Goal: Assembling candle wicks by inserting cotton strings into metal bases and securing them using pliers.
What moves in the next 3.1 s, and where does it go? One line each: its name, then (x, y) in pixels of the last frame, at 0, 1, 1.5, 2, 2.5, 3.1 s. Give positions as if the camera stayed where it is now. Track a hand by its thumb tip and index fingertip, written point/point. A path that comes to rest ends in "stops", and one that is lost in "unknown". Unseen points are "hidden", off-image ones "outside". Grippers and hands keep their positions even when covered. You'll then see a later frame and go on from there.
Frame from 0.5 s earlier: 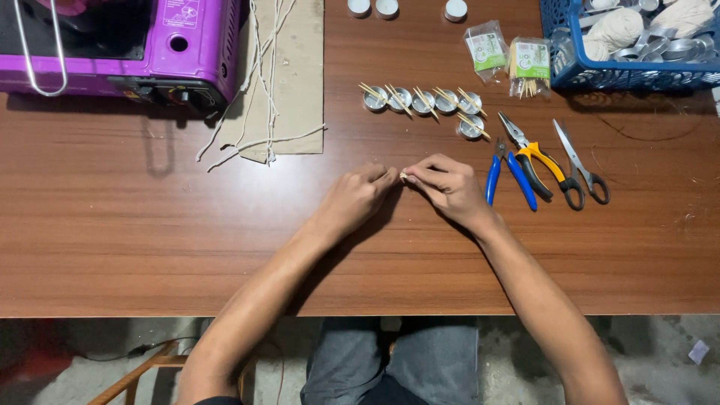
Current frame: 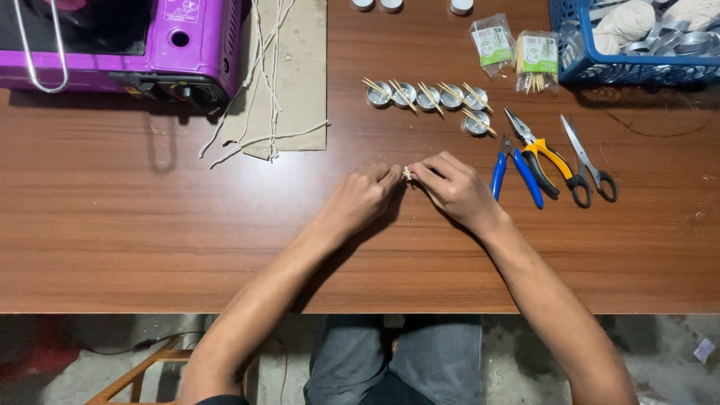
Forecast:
left hand: (395, 180)/(398, 181) (392, 185)/(388, 192) (394, 185)/(385, 198) (393, 184)/(397, 174) (390, 187)/(393, 187) (392, 195)/(397, 184)
right hand: (415, 172)/(413, 169) (412, 185)/(416, 181) (415, 189)/(411, 185) (422, 183)/(426, 183) (422, 183)/(423, 185) (419, 188)/(422, 186)

